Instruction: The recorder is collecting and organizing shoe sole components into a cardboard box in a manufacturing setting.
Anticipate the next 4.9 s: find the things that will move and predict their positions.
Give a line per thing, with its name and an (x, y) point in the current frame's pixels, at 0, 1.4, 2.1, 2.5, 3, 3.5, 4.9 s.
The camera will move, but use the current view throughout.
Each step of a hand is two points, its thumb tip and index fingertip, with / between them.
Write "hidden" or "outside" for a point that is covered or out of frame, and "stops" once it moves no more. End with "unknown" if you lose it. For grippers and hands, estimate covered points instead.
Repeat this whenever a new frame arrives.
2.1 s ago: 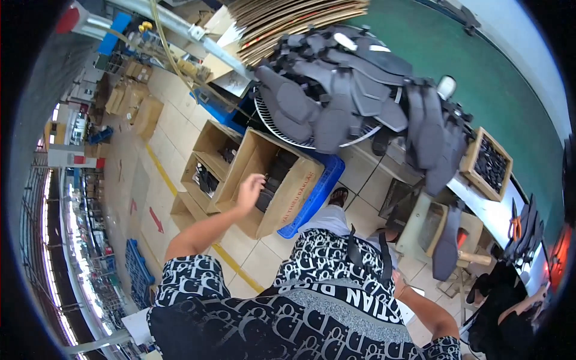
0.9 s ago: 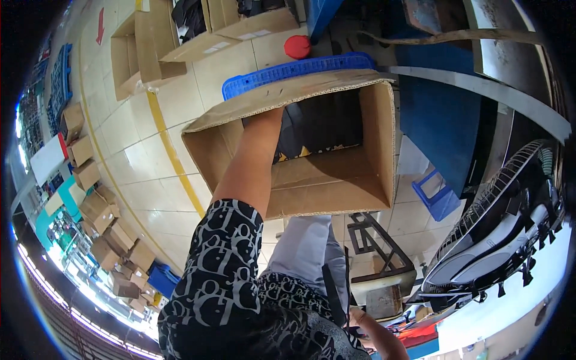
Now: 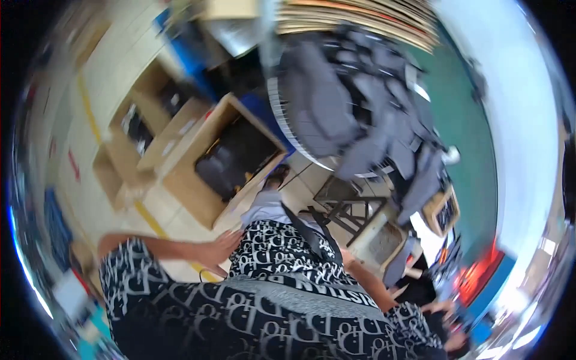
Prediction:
dark gray shoe sole: (401, 261) (401, 261) (410, 254) (405, 217) (366, 182) (383, 173) (286, 228)
dark gray shoe sole: (440, 206) (440, 206) (440, 206) (440, 206) (410, 156) (431, 181) (297, 233)
left hand: (229, 274)/(247, 248) (230, 213)/(252, 220) (377, 238)/(385, 228) (405, 215)/(407, 191) (366, 192)/(371, 177) (382, 178)/(388, 163) (294, 214)/(292, 211)
right hand: (330, 258)/(327, 252) (383, 282)/(375, 273) (408, 275)/(401, 273) (391, 264)/(390, 263) (407, 161)/(420, 166) (445, 189)/(439, 185) (296, 215)/(290, 213)

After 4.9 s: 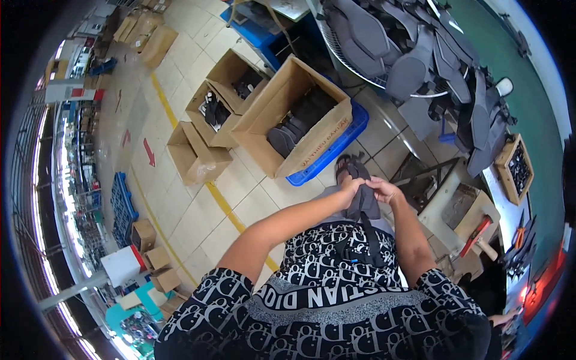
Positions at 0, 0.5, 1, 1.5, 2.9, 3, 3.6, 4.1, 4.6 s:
dark gray shoe sole: (356, 196) (341, 168) (279, 134) (291, 133) (287, 146) (285, 146) (269, 146) stops
dark gray shoe sole: (367, 198) (331, 163) (255, 134) (289, 132) (299, 137) (298, 138) (279, 134) stops
dark gray shoe sole: (362, 27) (362, 27) (362, 27) (362, 27) (362, 27) (362, 27) (362, 27) (362, 27) (373, 23)
dark gray shoe sole: (356, 49) (356, 49) (356, 49) (356, 49) (356, 49) (356, 49) (356, 49) (356, 49) (326, 39)
left hand: (364, 178)/(363, 178) (329, 170)/(339, 158) (272, 122)/(278, 112) (296, 144)/(295, 145) (290, 161)/(288, 166) (291, 157)/(288, 161) (284, 158)/(290, 152) (316, 84)/(318, 75) (342, 56)/(328, 55)
right hand: (367, 181)/(361, 180) (348, 170)/(349, 160) (271, 133)/(273, 130) (289, 134)/(290, 136) (297, 142)/(299, 142) (298, 139)/(300, 140) (329, 54)/(340, 41) (352, 43)/(366, 33) (379, 48)/(381, 36)

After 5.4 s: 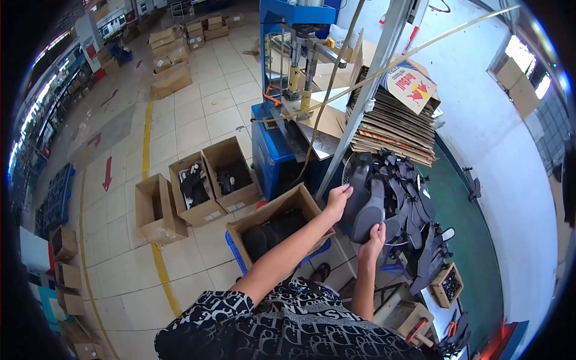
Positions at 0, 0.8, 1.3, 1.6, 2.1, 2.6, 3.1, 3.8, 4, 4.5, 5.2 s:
dark gray shoe sole: (371, 212) (365, 219) (287, 233) (289, 225) (277, 225) (264, 226) (266, 227) (273, 239) (275, 238) (278, 241) (274, 233)
dark gray shoe sole: (355, 196) (348, 214) (285, 236) (290, 229) (281, 229) (269, 229) (273, 228) (295, 239) (293, 243) (293, 249) (286, 221)
left hand: (353, 188)/(351, 185) (347, 210)/(344, 202) (285, 238)/(296, 224) (284, 216)/(294, 213) (285, 242)/(276, 236) (271, 240)/(261, 234) (265, 241)/(264, 236) (280, 247)/(279, 245) (281, 248)/(281, 245) (282, 252)/(279, 253) (259, 256)/(261, 255)
right hand: (376, 224)/(379, 217) (372, 232)/(371, 225) (311, 238)/(317, 219) (295, 228)/(297, 223) (285, 231)/(282, 236) (280, 233)/(268, 243) (276, 235)/(274, 239) (300, 239)/(301, 239) (295, 245)/(296, 244) (295, 250)/(297, 250) (292, 217)/(291, 214)

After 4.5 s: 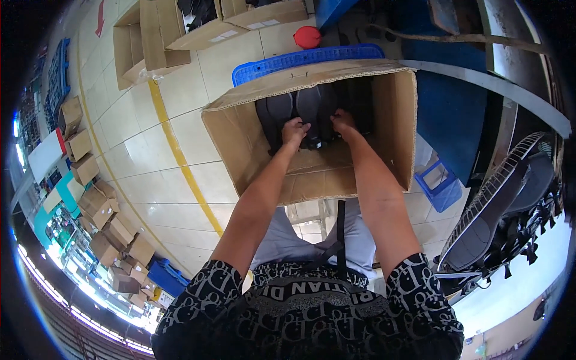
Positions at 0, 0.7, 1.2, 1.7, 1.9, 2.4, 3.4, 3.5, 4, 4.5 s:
dark gray shoe sole: (309, 112) (303, 124) (303, 124) (303, 124) (303, 124) (303, 124) (303, 124) hidden hidden hidden
dark gray shoe sole: (328, 112) (338, 159) hidden hidden hidden hidden hidden hidden hidden hidden
dark gray shoe sole: (477, 229) (477, 229) (477, 229) (441, 228) (407, 219) (410, 218) (343, 119) (333, 109) (302, 109) (319, 111)
dark gray shoe sole: (466, 259) (466, 259) (466, 259) (474, 258) (467, 237) (433, 253) (357, 140) (348, 120) (341, 102) (354, 110)
left hand: (309, 124)/(305, 123) (266, 155)/(270, 149) (362, 199)/(368, 184) (441, 271)/(455, 250) (417, 261)/(428, 238) (405, 288)/(421, 251) (332, 150)/(332, 139) (329, 132)/(325, 121) (327, 120)/(324, 116) (333, 119)/(327, 119)
right hand: (330, 116)/(332, 116) (354, 158)/(354, 145) (472, 236)/(484, 233) (466, 256)/(466, 260) (466, 240)/(468, 253) (448, 274)/(448, 257) (349, 151)/(345, 143) (347, 129)/(345, 125) (353, 122)/(357, 116) (354, 121)/(359, 119)

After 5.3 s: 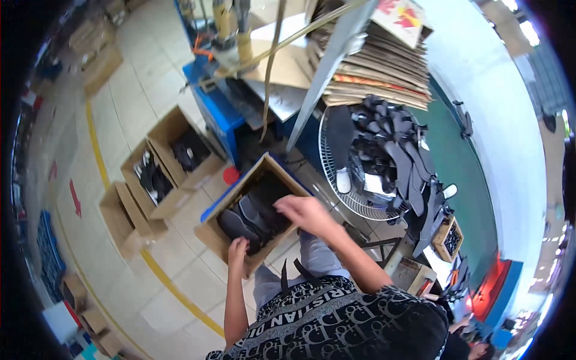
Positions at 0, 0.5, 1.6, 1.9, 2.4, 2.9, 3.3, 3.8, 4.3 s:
dark gray shoe sole: (378, 157) (394, 154) (348, 215) (299, 237) (256, 217) (290, 199) (283, 195) hidden hidden
dark sole with white heel patch: (340, 146) (340, 146) (341, 211) (288, 237) (248, 216) (231, 243) (242, 229) (285, 200) (281, 199)
left hand: (244, 240)/(246, 239) (273, 218)/(274, 212) (318, 216)/(342, 227) (285, 254)/(304, 247) (268, 233)/(268, 231) (256, 255)/(256, 257) (260, 240)/(260, 240) (301, 209)/(298, 206) (295, 208)/(290, 209)
right hand: (288, 206)/(286, 201) (391, 167)/(403, 150) (344, 218)/(334, 220) (294, 230)/(287, 209) (267, 219)/(267, 217) (290, 200)/(290, 194) (284, 194)/(288, 193) (358, 241)/(357, 239) (374, 264)/(374, 266)

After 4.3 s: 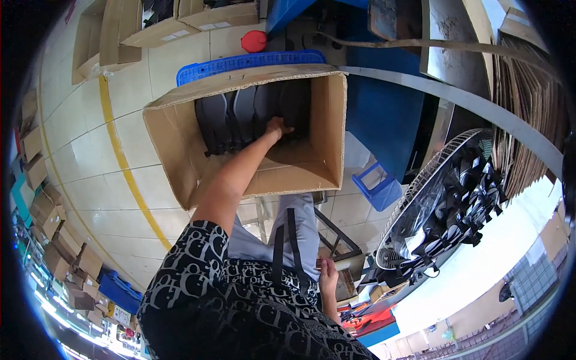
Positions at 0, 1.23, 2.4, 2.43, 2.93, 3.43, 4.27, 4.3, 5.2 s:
flat cardboard sheet: hidden hidden hidden hidden (531, 156) (531, 156) (542, 159) (544, 161) outside
left hand: (292, 129)/(286, 125) (187, 173)/(190, 169) (187, 224)/(192, 223) (188, 222)/(193, 223) (204, 230)/(210, 231) (223, 224)/(229, 225) (227, 211)/(232, 211) (227, 210)/(232, 210) (141, 325)/(198, 306)
right hand: (325, 261)/(322, 259) (440, 235)/(461, 217) (512, 183)/(513, 181) (510, 173)/(512, 173) (518, 158)/(519, 156) (511, 150)/(516, 147) (526, 172)/(529, 169) (529, 180)/(533, 176) outside

